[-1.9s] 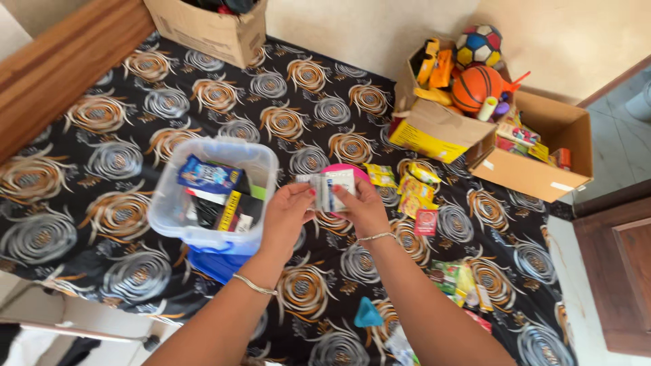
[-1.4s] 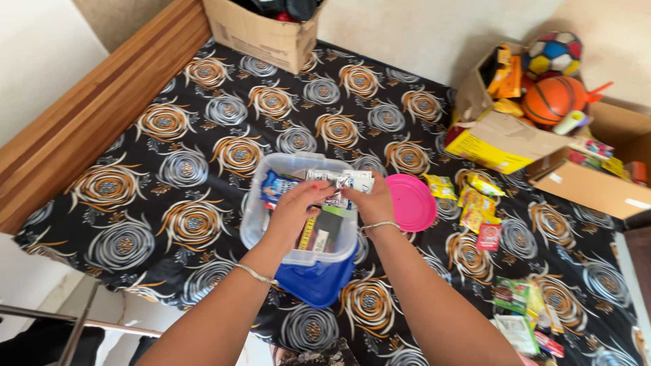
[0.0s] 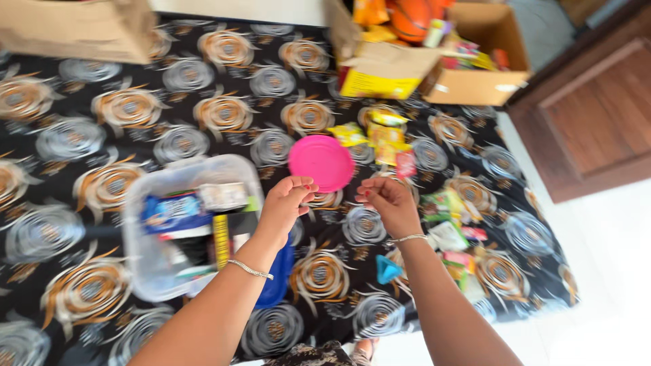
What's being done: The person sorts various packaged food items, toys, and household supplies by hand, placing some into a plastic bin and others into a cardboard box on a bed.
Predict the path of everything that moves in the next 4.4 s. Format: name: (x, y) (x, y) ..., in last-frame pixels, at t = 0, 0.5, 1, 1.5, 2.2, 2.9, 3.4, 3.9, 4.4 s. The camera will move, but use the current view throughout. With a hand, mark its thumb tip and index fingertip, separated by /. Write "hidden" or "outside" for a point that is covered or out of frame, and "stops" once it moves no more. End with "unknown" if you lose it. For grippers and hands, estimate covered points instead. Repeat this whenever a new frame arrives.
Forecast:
single green soup packet with brown bowl picture: (435, 206) (435, 206) (441, 225) (455, 215) (391, 207) (278, 213) (238, 220) (223, 218) (217, 212)
left hand: (305, 189)/(311, 182) (452, 206)/(451, 202) (439, 220)/(438, 218) (439, 219)/(438, 216) (419, 225)/(417, 226) (256, 258)/(259, 252) (192, 272)/(198, 266) (188, 243)/(190, 233) (375, 239)/(377, 234)
right hand: (368, 193)/(364, 186) (516, 219)/(513, 211) (466, 240)/(467, 228) (477, 217)/(478, 210) (469, 217)/(459, 201) (324, 226)/(316, 212) (255, 247)/(254, 231) (268, 219)/(264, 210) (432, 248)/(428, 239)

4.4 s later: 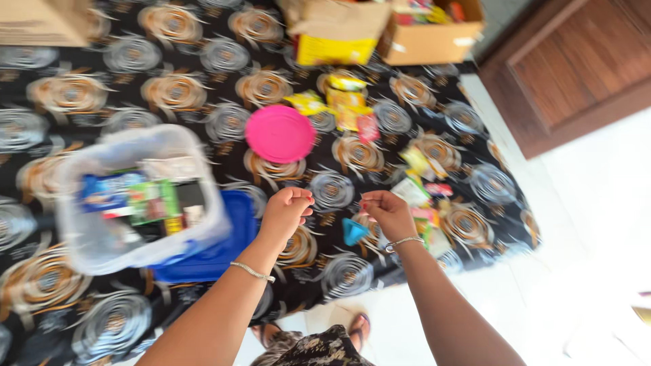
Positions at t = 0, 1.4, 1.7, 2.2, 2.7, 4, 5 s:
strip of four green soup packets: (422, 230) (453, 211) (470, 191) (441, 196) (442, 200) (421, 179) (325, 164)
left hand: (307, 200)/(311, 195) (391, 209)/(391, 208) (389, 200)/(390, 198) (423, 202)/(426, 185) (407, 212)/(403, 208) (355, 167)/(357, 165) (257, 171)/(260, 165)
right hand: (367, 206)/(364, 199) (471, 201)/(469, 195) (493, 190)/(490, 185) (477, 188)/(473, 184) (495, 191)/(495, 187) (493, 188)/(488, 185) (390, 150)/(384, 148)

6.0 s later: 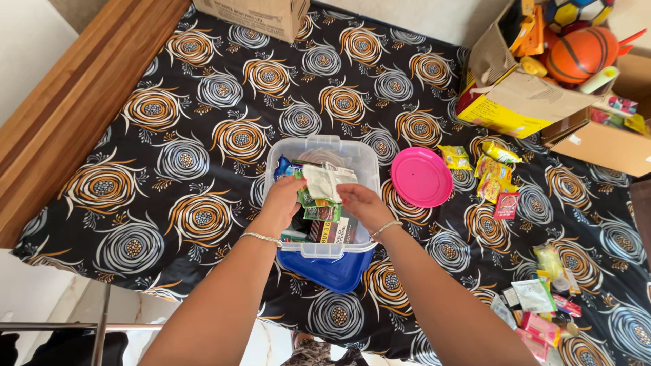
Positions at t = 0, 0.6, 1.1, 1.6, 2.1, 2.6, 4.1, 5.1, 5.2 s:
strip of four green soup packets: (328, 184) (330, 159) (342, 175) stops
pink soap bar: (532, 345) (532, 345) (532, 345) (585, 359) (604, 359) (580, 335) (599, 280) (327, 208) (310, 206)
pink soap bar: (540, 327) (540, 327) (540, 327) (540, 327) (540, 327) (589, 347) outside (416, 214) (394, 209)
left hand: (304, 180)/(304, 182) (360, 174)/(350, 154) (539, 282)/(539, 273) (562, 332)/(560, 325) (573, 335)/(564, 326) (584, 338)/(575, 332) (598, 293)/(585, 281) (317, 228)/(311, 212) (298, 221)/(294, 208)
right hand: (347, 203)/(340, 188) (437, 194)/(430, 183) (628, 325)/(621, 315) (599, 364)/(609, 361) (618, 364)/(627, 359) (621, 358)/(628, 353) outside (448, 231)/(442, 220) (419, 220)/(415, 209)

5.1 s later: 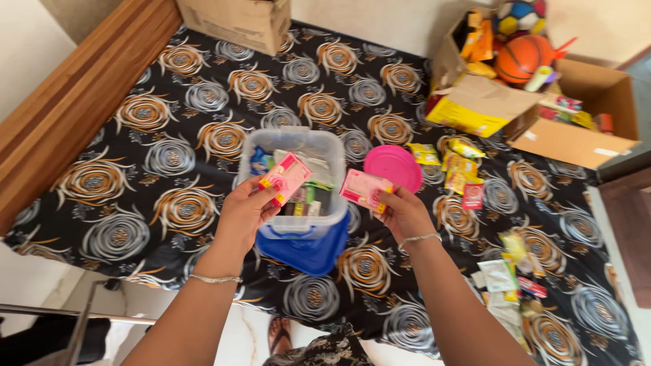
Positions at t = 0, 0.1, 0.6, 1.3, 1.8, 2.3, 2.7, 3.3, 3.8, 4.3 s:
pink soap bar: (286, 178) (274, 180) (283, 185) (317, 209) stops
pink soap bar: (365, 190) (349, 189) (340, 198) (333, 208) stops
strip of two green soup packets: (503, 310) (503, 310) (503, 310) (503, 310) (503, 310) (503, 310) (503, 310) (524, 332) (519, 310) (529, 297)
left hand: (274, 187)/(272, 179) (261, 186)/(260, 180) (273, 182)/(271, 178) (307, 180)/(309, 167) (325, 177)/(328, 171) (477, 251)/(481, 247) (514, 297)/(515, 292) (509, 299)/(509, 296) (522, 301)/(515, 293) (546, 293)/(543, 288)
right hand: (382, 193)/(379, 187) (361, 188)/(360, 181) (343, 191)/(344, 178) (348, 176)/(345, 167) (389, 188)/(386, 184) (552, 291)/(551, 282) (556, 343)/(559, 337) (535, 349)/(563, 339) (551, 318)/(543, 307) (560, 299)/(562, 295)

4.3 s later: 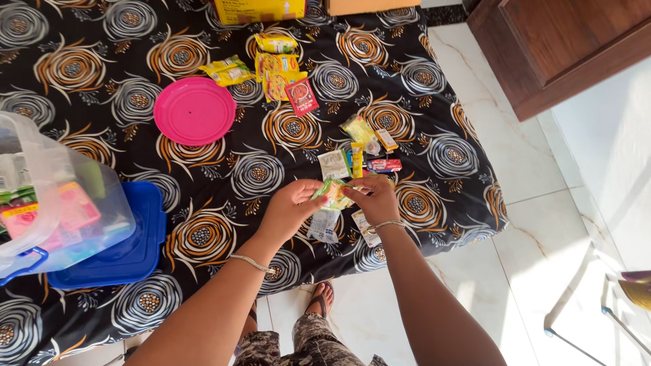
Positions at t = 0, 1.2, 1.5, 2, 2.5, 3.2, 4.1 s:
strip of two green soup packets: (334, 193) (255, 172) (181, 177) outside outside outside (43, 201)
left hand: (321, 196)/(324, 188) (192, 190)/(200, 184) (70, 218)/(77, 211) outside outside outside outside
right hand: (344, 190)/(349, 184) (305, 176)/(301, 174) (222, 180)/(219, 174) outside outside outside (51, 210)/(53, 196)

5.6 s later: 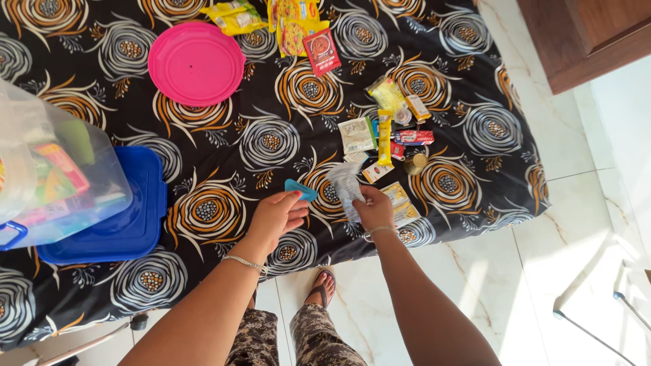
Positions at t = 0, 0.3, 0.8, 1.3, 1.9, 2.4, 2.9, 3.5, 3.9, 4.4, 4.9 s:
blue Surf Excel detergent packet: (347, 189) (326, 194) (313, 187) (213, 213) outside outside outside outside hidden hidden hidden
white and gold sachet strip: (401, 204) (401, 204) (401, 204) (401, 204) (401, 204) (401, 204) (401, 204) (401, 204) (401, 204) (387, 220) (372, 219)
left hand: (295, 194)/(301, 193) (296, 167)/(316, 189) (283, 184)/(282, 166) (140, 198)/(163, 175) outside outside outside (177, 191)/(187, 174) (340, 203)/(344, 193) (343, 214)/(345, 206) (349, 212)/(343, 189)
right hand: (353, 203)/(355, 190) (352, 208)/(344, 204) (367, 190)/(366, 168) (315, 180)/(305, 162) outside outside outside (306, 199)/(305, 179) (417, 215)/(425, 200) (387, 228)/(400, 212) (380, 214)/(383, 206)

